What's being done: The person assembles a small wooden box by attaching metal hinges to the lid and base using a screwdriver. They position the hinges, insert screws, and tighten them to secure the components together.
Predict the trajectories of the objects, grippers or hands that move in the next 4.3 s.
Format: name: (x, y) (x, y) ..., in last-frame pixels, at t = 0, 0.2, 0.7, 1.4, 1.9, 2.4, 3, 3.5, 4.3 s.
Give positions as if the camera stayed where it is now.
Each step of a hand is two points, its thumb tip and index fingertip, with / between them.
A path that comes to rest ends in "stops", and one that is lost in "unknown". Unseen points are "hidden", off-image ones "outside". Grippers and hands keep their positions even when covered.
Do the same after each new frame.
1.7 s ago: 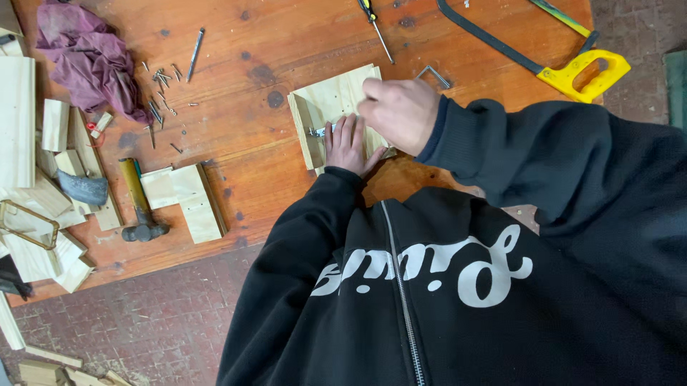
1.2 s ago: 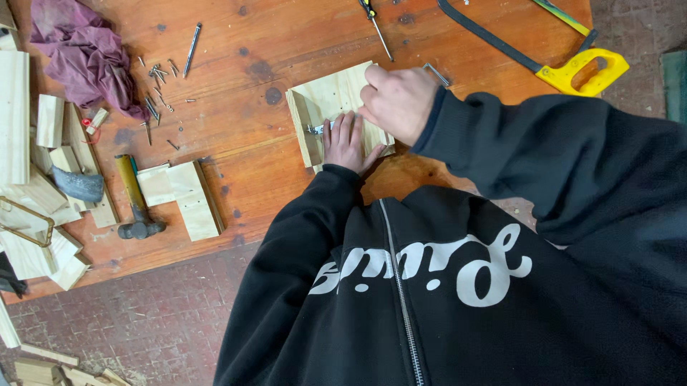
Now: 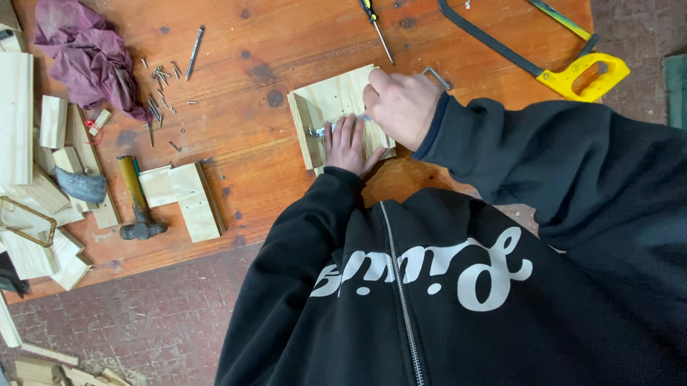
green and black handled screwdriver: hidden hidden hidden (367, 109) (440, 99) (405, 124) (397, 115) (388, 105) (388, 105)
three-sided wooden box with metal brackets: (338, 117) (338, 117) (338, 117) (338, 117) (338, 117) (342, 122) (343, 124) (343, 129) (343, 137)
left hand: (384, 146)/(359, 119) (384, 146)/(360, 120) (385, 147)/(362, 120) (385, 146)/(362, 119) (337, 151)/(317, 135) (314, 132)/(299, 122) (294, 119)/(301, 120) (289, 121)/(290, 122) (295, 127)/(292, 131)
right hand: (372, 111)/(382, 101) (378, 109)/(362, 101) (366, 128)/(375, 120) (370, 118)/(375, 102) (441, 135)/(451, 132) (413, 159)/(428, 157) (373, 98)/(380, 102) (371, 88)/(375, 94) (379, 102)/(379, 103)

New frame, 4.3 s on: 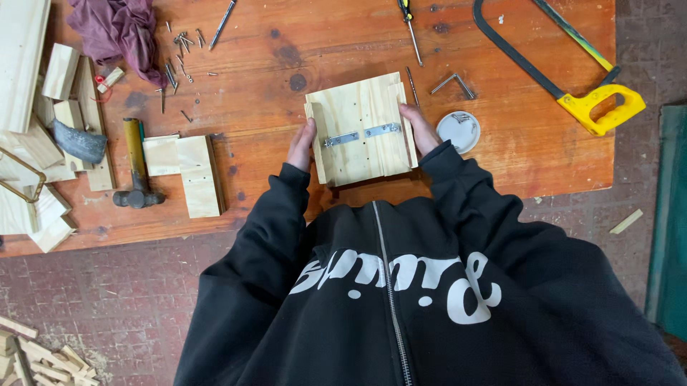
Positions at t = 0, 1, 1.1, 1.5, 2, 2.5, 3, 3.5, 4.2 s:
three-sided wooden box with metal brackets: (361, 131) (352, 99) (352, 94) (346, 77) (344, 72) (349, 63) stops
left hand: (316, 111)/(309, 117) (314, 77)/(309, 84) (314, 76)/(307, 83) (305, 57)/(302, 69) (303, 44)/(302, 58) (299, 113)/(296, 112) (278, 161)/(272, 159) (226, 214)/(215, 215) (191, 191)/(177, 179)
right hand: (403, 100)/(400, 102) (394, 61)/(392, 74) (392, 61)/(393, 70) (384, 42)/(386, 55) (381, 39)/(385, 50) (396, 105)/(404, 97) (323, 154)/(322, 150) (268, 174)/(265, 168) (207, 181)/(218, 164)

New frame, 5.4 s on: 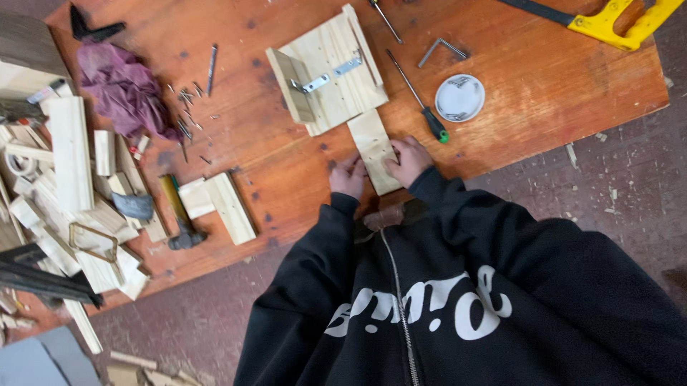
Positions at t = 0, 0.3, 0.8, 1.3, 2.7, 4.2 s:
small wooden board with pilot holes: (375, 151) (376, 145) (387, 141) (399, 135) stops
metal L-shaped bracket: (443, 48) (443, 48) (443, 48) (443, 48) (415, 135) (403, 138)
left hand: (367, 160)/(364, 151) (362, 156)/(355, 147) (375, 154)/(368, 142) (382, 145)/(377, 137) (398, 154)/(383, 146) (394, 147)/(384, 146)
right hand: (385, 162)/(389, 144) (389, 153)/(388, 136) (402, 148)/(402, 132) (444, 120)/(445, 115) (432, 117)/(431, 115) (418, 136)/(413, 126)

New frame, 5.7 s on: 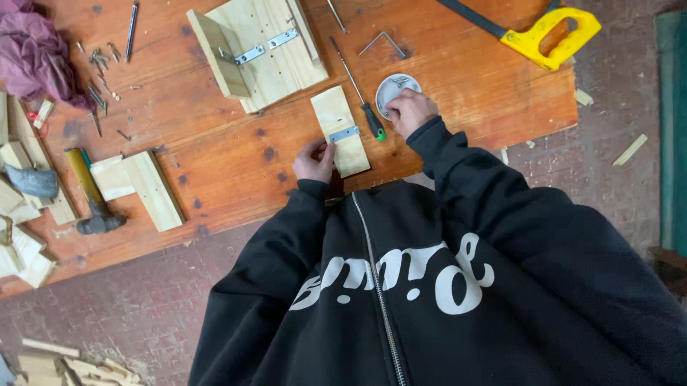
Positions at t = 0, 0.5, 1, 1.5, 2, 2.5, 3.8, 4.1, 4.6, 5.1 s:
green and black handled screwdriver: (361, 95) (361, 95) (361, 95) (361, 95) (361, 95) (361, 95) (361, 95) (361, 95) (393, 88) (359, 129)
small silver screw: hidden (372, 107) (340, 135) hidden hidden hidden hidden (342, 137) stops
right hand: (392, 112)/(388, 110) (371, 108)/(371, 106) (347, 135)/(348, 135) (348, 134)/(350, 132) (340, 136)/(349, 131) (339, 133)/(348, 127) (336, 126)/(342, 99) (369, 139)/(383, 128) (409, 100)/(407, 82) (364, 123)/(359, 112)

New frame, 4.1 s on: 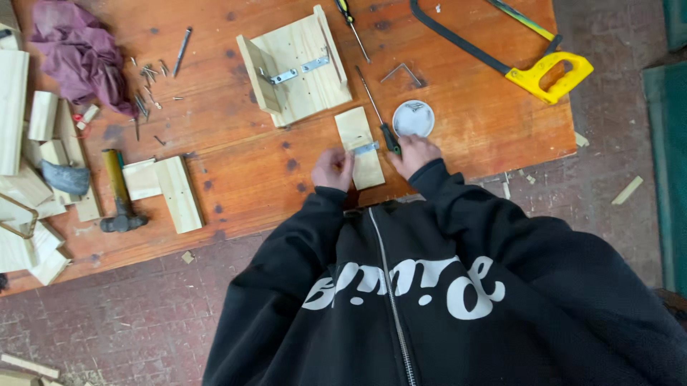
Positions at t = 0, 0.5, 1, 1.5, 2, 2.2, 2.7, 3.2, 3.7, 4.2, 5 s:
green and black handled screwdriver: (379, 116) (418, 105) (390, 134) (385, 136) (373, 142) (372, 150) (380, 142) (373, 150) (375, 150) (374, 153) (371, 144)
left hand: (352, 153)/(345, 156) (361, 155)/(349, 144) (361, 157)/(360, 154) (352, 155)/(356, 152) stops
right hand: (389, 156)/(402, 147) (433, 116)/(432, 100) (397, 127)/(393, 118) (389, 133)/(384, 128) (367, 144)/(366, 132) (375, 156)/(367, 143) (383, 150)/(379, 149) (384, 151)/(379, 145) (379, 153)/(381, 147) (378, 159)/(377, 149) (371, 153)/(377, 137)

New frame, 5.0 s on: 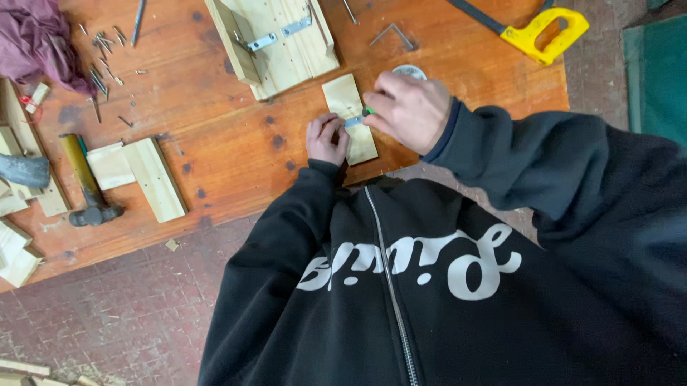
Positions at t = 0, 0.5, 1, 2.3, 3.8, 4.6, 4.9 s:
green and black handled screwdriver: (367, 110) (373, 107) hidden (371, 117) (373, 107) (419, 59) (393, 95)
left hand: (341, 127)/(344, 121) (341, 128)/(342, 123) (340, 127)/(342, 123) (340, 128)/(343, 124) (352, 128)/(342, 122) stops
right hand: (365, 121)/(373, 102) (377, 110)/(386, 100) (353, 142)/(364, 127) (371, 126)/(383, 109) (367, 124)/(372, 112) (445, 76)/(460, 69) (402, 124)/(420, 121)

